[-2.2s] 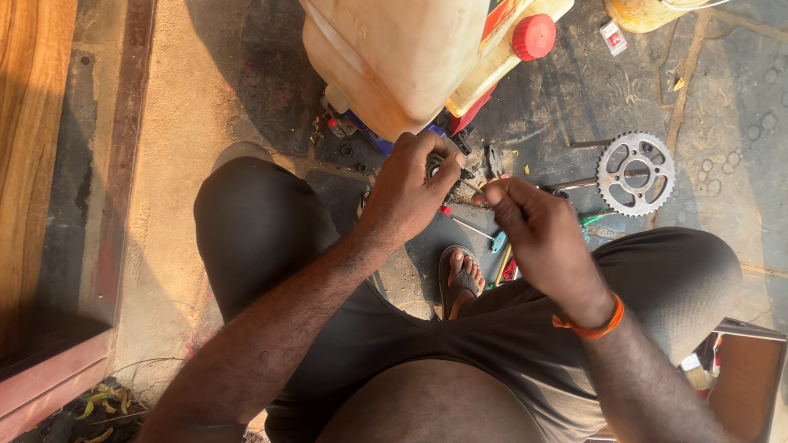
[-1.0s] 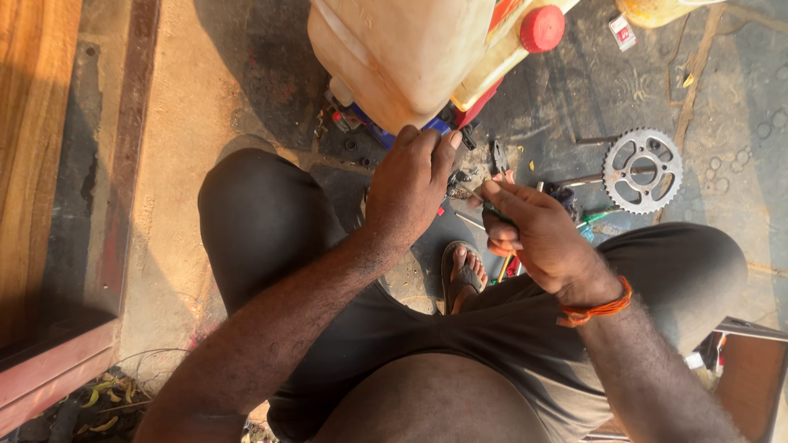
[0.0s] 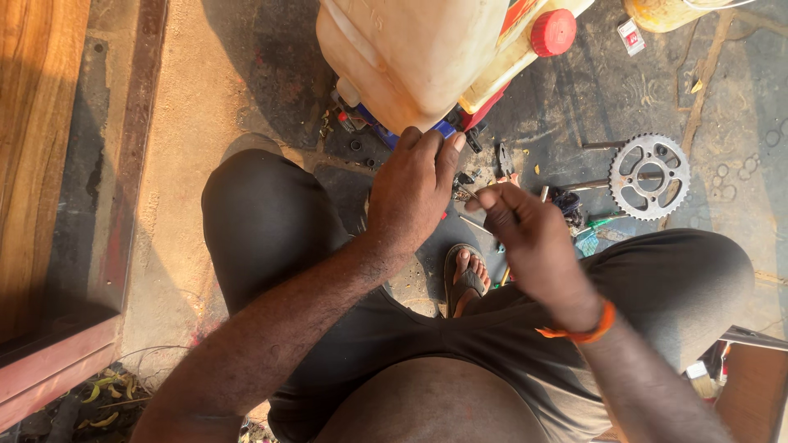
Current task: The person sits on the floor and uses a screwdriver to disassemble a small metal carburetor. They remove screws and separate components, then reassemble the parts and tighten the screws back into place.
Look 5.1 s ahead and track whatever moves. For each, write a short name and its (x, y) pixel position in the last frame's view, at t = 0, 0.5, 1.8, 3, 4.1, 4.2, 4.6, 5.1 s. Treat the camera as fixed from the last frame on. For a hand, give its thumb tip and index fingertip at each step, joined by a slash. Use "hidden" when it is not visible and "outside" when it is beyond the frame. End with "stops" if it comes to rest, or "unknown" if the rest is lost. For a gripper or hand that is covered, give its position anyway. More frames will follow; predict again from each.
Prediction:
small metal carburetor: (457, 183) (455, 186) (461, 189) (446, 167) stops
left hand: (459, 140)/(439, 155) (457, 140)/(440, 156) (459, 151)/(442, 169) (441, 118)/(442, 151) stops
right hand: (484, 202)/(476, 213) (473, 211)/(483, 197) (469, 198)/(467, 220) (484, 210)/(496, 189) (480, 212)/(499, 193) (482, 208)/(500, 191) (477, 206)/(495, 197) (481, 195)/(487, 199)

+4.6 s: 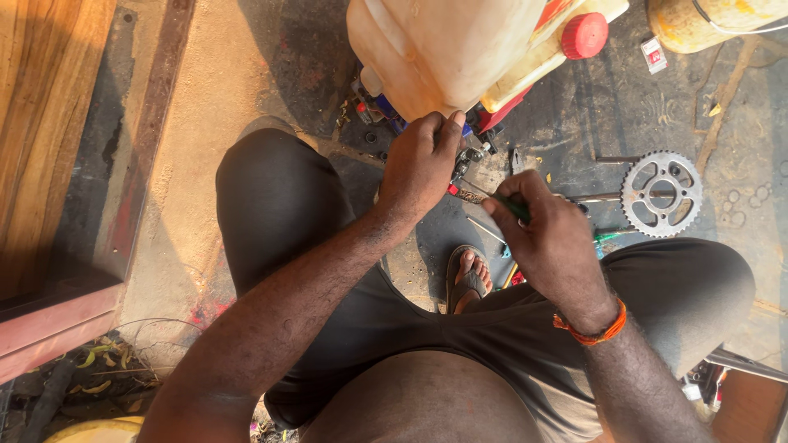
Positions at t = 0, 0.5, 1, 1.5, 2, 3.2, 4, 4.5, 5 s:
short green-handled screwdriver: (504, 203) (491, 196) (508, 207) (509, 202) (492, 199) (501, 213) (480, 205) (467, 200) (462, 194)
right hand: (488, 205)/(505, 198) (491, 194)/(497, 200) (489, 209)/(510, 204) (488, 205)/(503, 198) (492, 196)/(494, 215) (477, 212)/(492, 195) (475, 189)/(455, 207) (470, 210)/(465, 216) (467, 212)/(475, 198)

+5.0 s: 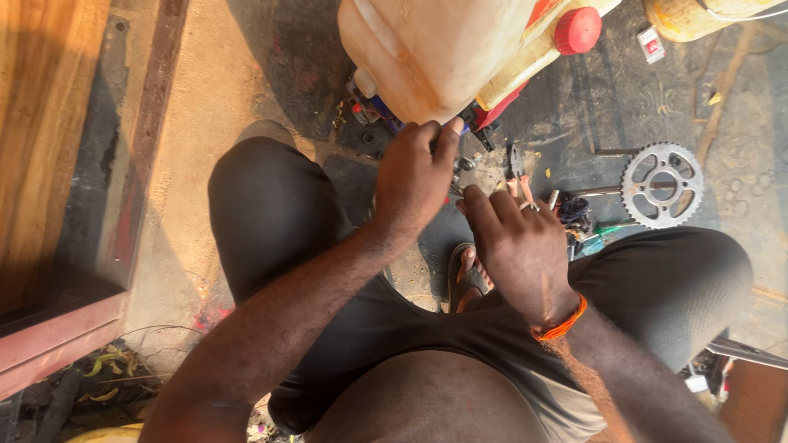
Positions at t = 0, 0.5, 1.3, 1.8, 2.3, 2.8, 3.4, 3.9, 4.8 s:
small metal carburetor: (458, 172) (462, 173) (460, 181) (451, 169) (414, 150) (368, 142) (454, 164) (439, 154) (426, 145)
short green-handled screwdriver: (461, 193) (485, 214) (465, 203) hidden hidden hidden hidden hidden hidden
long yellow-shafted screwdriver: (514, 269) (514, 269) (514, 269) (514, 269) (500, 258) (495, 255) (568, 305) (555, 269) (512, 267)
left hand: (459, 124)/(443, 146) (463, 124)/(446, 151) (458, 139)/(441, 165) (455, 125)/(450, 162) (405, 131)/(415, 125) (370, 115)/(369, 121) (461, 122)/(462, 131) (444, 116)/(446, 119) (424, 101)/(423, 110)
right hand: (466, 211)/(474, 197) (465, 218)/(485, 202) (453, 207)/(447, 213) (637, 149)/(627, 155) (494, 278)/(494, 260) (485, 276)/(494, 269) (565, 325)/(561, 312) (593, 364)/(603, 328) (549, 351)/(555, 314)

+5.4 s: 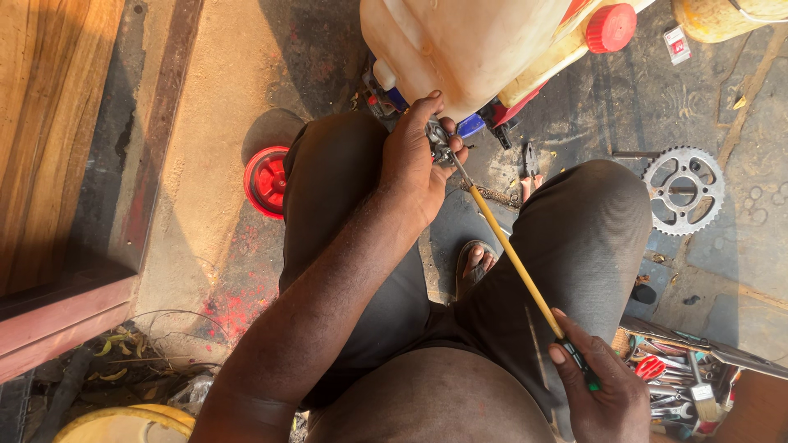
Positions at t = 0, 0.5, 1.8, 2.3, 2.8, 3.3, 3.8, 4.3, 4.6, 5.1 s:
small metal carburetor: (440, 141) (438, 142) (435, 142) (418, 171) (417, 171) (425, 169) (415, 156) (423, 156) (428, 158) (431, 158)
long yellow-shafted screwdriver: (521, 268) (517, 267) (511, 253) (502, 303) (503, 318) (508, 321) (509, 293) (501, 292) (503, 290) (508, 293)
left hand: (436, 94)/(440, 104) (434, 95)/(438, 106) (426, 94)/(431, 110) (395, 121)/(416, 139) (406, 130)/(411, 140) (420, 128)/(429, 132) (388, 111)/(415, 128) (400, 107)/(422, 125) (406, 107)/(426, 126) (408, 105)/(429, 124)
right hand: (553, 353)/(561, 319) (549, 351)/(557, 318) (551, 349)/(562, 315) (547, 396)/(559, 360) (547, 397)/(549, 370) (558, 387)/(519, 377) (564, 377)/(530, 352) (542, 378)/(544, 346) (543, 375)/(548, 346) (548, 378)/(551, 351)

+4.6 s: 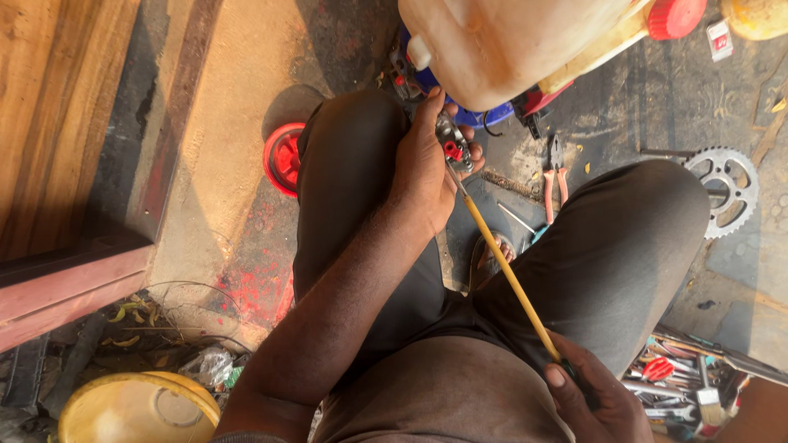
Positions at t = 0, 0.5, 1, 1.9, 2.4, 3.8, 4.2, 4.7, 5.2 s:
small metal carburetor: (453, 144) (456, 144) (451, 139) (453, 137) (441, 149) (445, 147) (439, 152) (486, 151) (535, 149)
long yellow-shafted screwdriver: (515, 283) (520, 286) (516, 294) (517, 301) (512, 305) (691, 283) (635, 264) (540, 232) (540, 232)
left hand: (436, 89)/(453, 111) (438, 88)/(456, 109) (426, 89)/(448, 102) (428, 95)/(455, 102) (405, 92)/(424, 115) (428, 95)/(439, 110) (432, 111)/(439, 116) (475, 112)/(488, 108) (518, 156)/(519, 136)
right hand: (552, 370)/(557, 342) (557, 373)/(561, 346) (563, 391)/(573, 367) (557, 390)/(565, 362) (550, 403)/(567, 373) (653, 334)/(661, 321) (553, 264)/(552, 255) (584, 211)/(593, 183) (528, 177)/(549, 131)

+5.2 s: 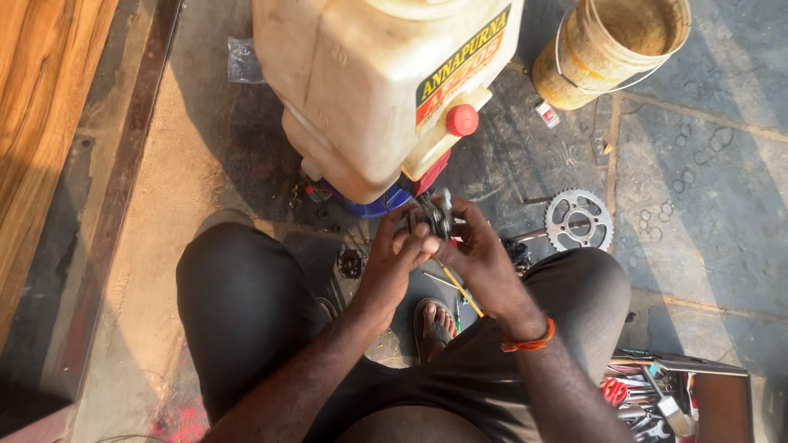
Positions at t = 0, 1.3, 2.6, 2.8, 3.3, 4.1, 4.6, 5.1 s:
small metal carburetor: (432, 218) (426, 241) (421, 247) (417, 249) (426, 184) (499, 217) (473, 229) (455, 235)
left hand: (419, 226)/(420, 210) (437, 244)/(424, 218) (419, 240)/(415, 227) (394, 233)/(404, 230) outside/(13, 264) (399, 209)/(399, 218) (387, 212)/(390, 214) (371, 186)/(372, 183)
right hand: (430, 241)/(439, 201) (426, 276)/(433, 209) (418, 275)/(420, 211) (410, 275)/(416, 221) (438, 198)/(419, 172) (494, 206)/(489, 193) (465, 231)/(471, 212) (440, 242)/(454, 218)

